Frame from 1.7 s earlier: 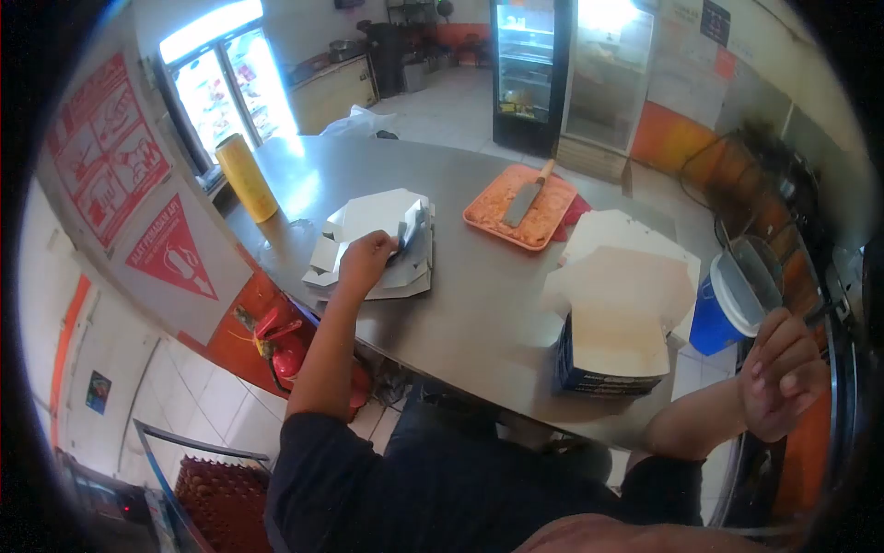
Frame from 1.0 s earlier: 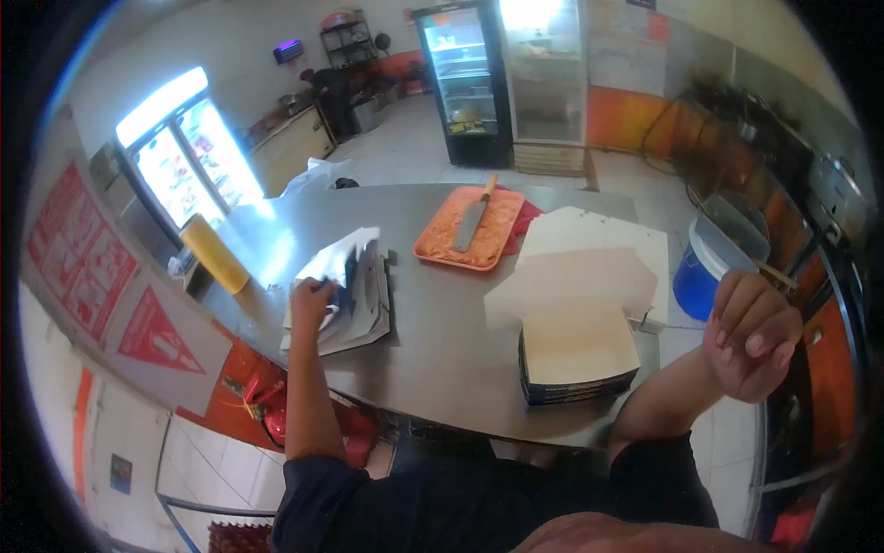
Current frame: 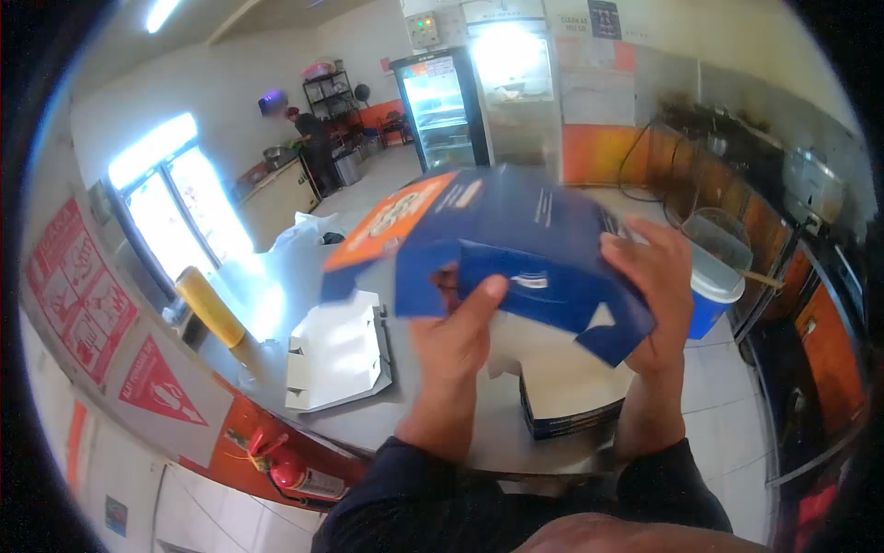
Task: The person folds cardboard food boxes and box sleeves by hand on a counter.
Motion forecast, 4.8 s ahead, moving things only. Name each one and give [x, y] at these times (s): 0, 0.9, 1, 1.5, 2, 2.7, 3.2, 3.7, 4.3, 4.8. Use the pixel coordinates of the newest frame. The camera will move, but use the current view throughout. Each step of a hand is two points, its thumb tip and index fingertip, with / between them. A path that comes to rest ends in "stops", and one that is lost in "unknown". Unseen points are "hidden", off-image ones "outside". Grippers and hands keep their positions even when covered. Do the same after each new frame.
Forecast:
blue and orange cardboard food box: [483, 249] [472, 263] [479, 264] [492, 267] [511, 270] [617, 254] [610, 252] [582, 201] [489, 222] [562, 283]
left hand: [507, 285]/[465, 231] [502, 289]/[477, 250] [498, 281]/[469, 245] [518, 287]/[481, 246] [542, 291]/[499, 237] [550, 369]/[575, 328] [548, 304]/[550, 265] [568, 284]/[557, 252] [476, 320]/[459, 251] [574, 368]/[509, 248]
right hand: [597, 298]/[603, 252] [557, 323]/[556, 279] [552, 321]/[537, 301] [598, 298]/[587, 275] [568, 329]/[567, 299] [606, 328]/[622, 260] [672, 268]/[691, 245] [620, 262]/[622, 247] [608, 244]/[588, 241] [678, 378]/[585, 297]

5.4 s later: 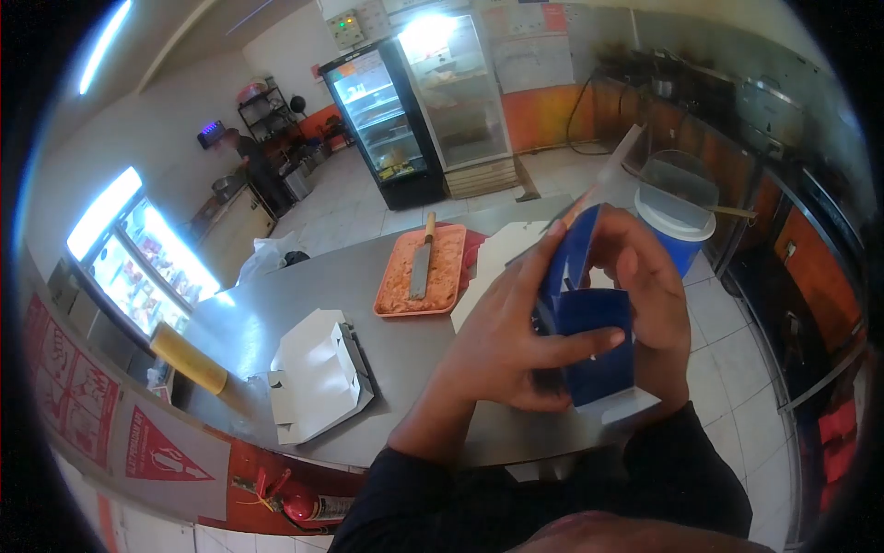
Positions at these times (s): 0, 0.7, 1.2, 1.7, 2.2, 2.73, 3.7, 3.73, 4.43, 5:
blue and orange cardboard food box: [587, 297] [529, 225] [490, 197] [520, 196] [575, 243] [569, 258] [591, 358] [587, 355] [589, 340] [587, 347]
stack of nested folded food boxes: [550, 376] [550, 376] [550, 376] [550, 376] [550, 376] [550, 376] [560, 380] [559, 381] [582, 397] [585, 399]
left hand: [566, 385]/[611, 338] [542, 307]/[538, 275] [522, 281]/[482, 243] [521, 308]/[542, 271] [549, 360]/[576, 330] [547, 317]/[517, 259] [579, 435]/[607, 400] [582, 436]/[609, 401] [585, 421]/[597, 398] [595, 418]/[594, 403]
right hand: [638, 262]/[572, 225] [596, 312]/[550, 264] [543, 268]/[555, 258] [553, 254]/[562, 236] [582, 284]/[597, 276] [575, 270]/[570, 254] [586, 376]/[593, 349] [582, 369]/[590, 344] [576, 368]/[595, 357] [582, 372]/[592, 354]

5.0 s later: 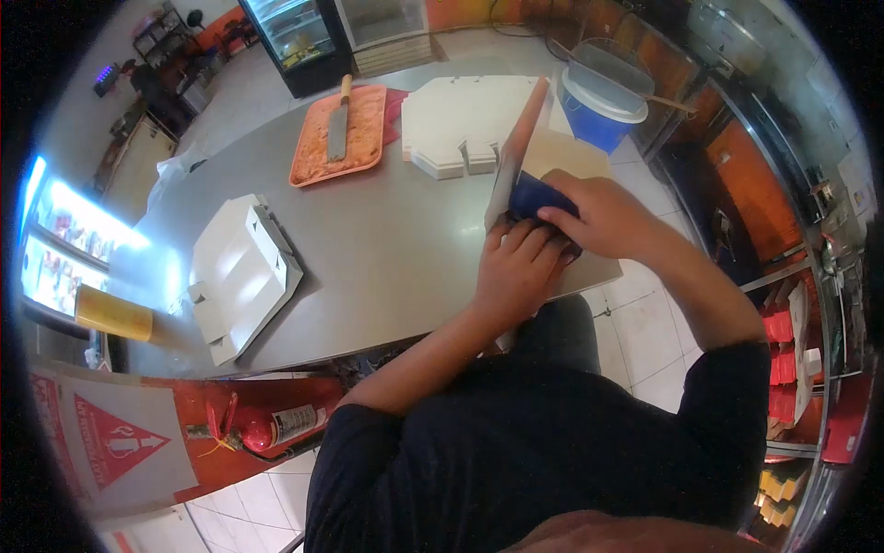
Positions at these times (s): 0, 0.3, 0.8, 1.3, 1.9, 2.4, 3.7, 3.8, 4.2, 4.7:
left hand: [562, 260]/[560, 243] [558, 263]/[554, 246] [549, 261]/[557, 243] [553, 261]/[557, 240] [546, 254]/[553, 234] [543, 249]/[543, 229] [505, 211]/[495, 179] [499, 210]/[496, 173] [495, 213]/[496, 177] [508, 202]/[500, 168]
right hand: [547, 204]/[556, 186] [553, 215]/[552, 193] [558, 216]/[559, 197] [552, 208]/[554, 191] [554, 211]/[563, 205] [535, 199]/[546, 197] [603, 154]/[602, 146] [603, 158]/[599, 146] [605, 161]/[598, 155] [609, 165]/[599, 156]

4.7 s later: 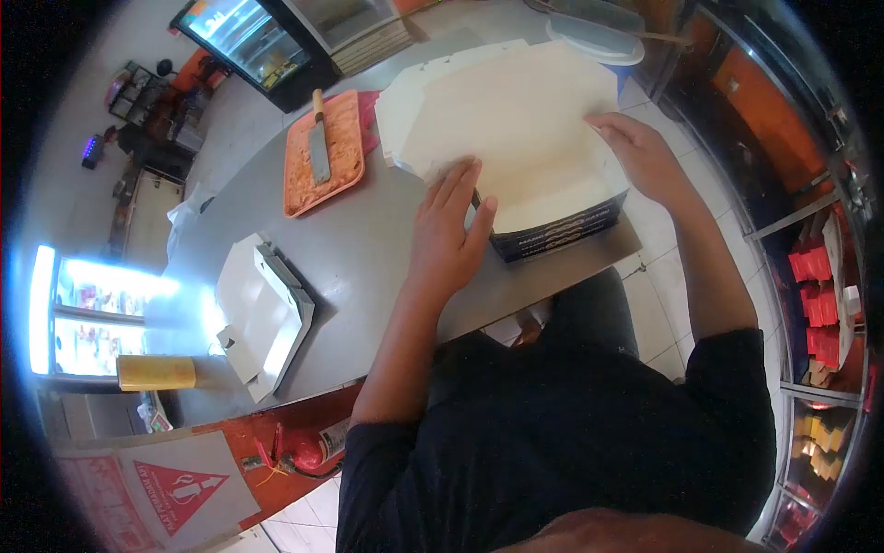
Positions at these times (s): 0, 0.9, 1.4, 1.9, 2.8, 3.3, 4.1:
blue and orange cardboard food box: [532, 160] [568, 159] [559, 176] [486, 185] [295, 249] [238, 275] [238, 275]
stack of nested folded food boxes: [557, 235] [579, 242] [574, 257] [521, 259] [336, 305] [285, 331] [285, 331]
blue and orange cardboard food box: [261, 317] [261, 317] [261, 317] [253, 319] [154, 341] [223, 76] [278, 119]
left hand: [490, 203]/[475, 165] [466, 161]/[457, 140] [438, 170]/[413, 134] [303, 322]/[289, 310] [138, 400]/[146, 398] [236, 315]/[233, 112] [339, 122]/[305, 80]
right hand: [603, 130]/[591, 121] [655, 169]/[642, 149] [642, 175]/[632, 150] [574, 246]/[565, 156] [391, 285]/[353, 207] [338, 250]/[169, 125] [571, 169]/[424, 81]

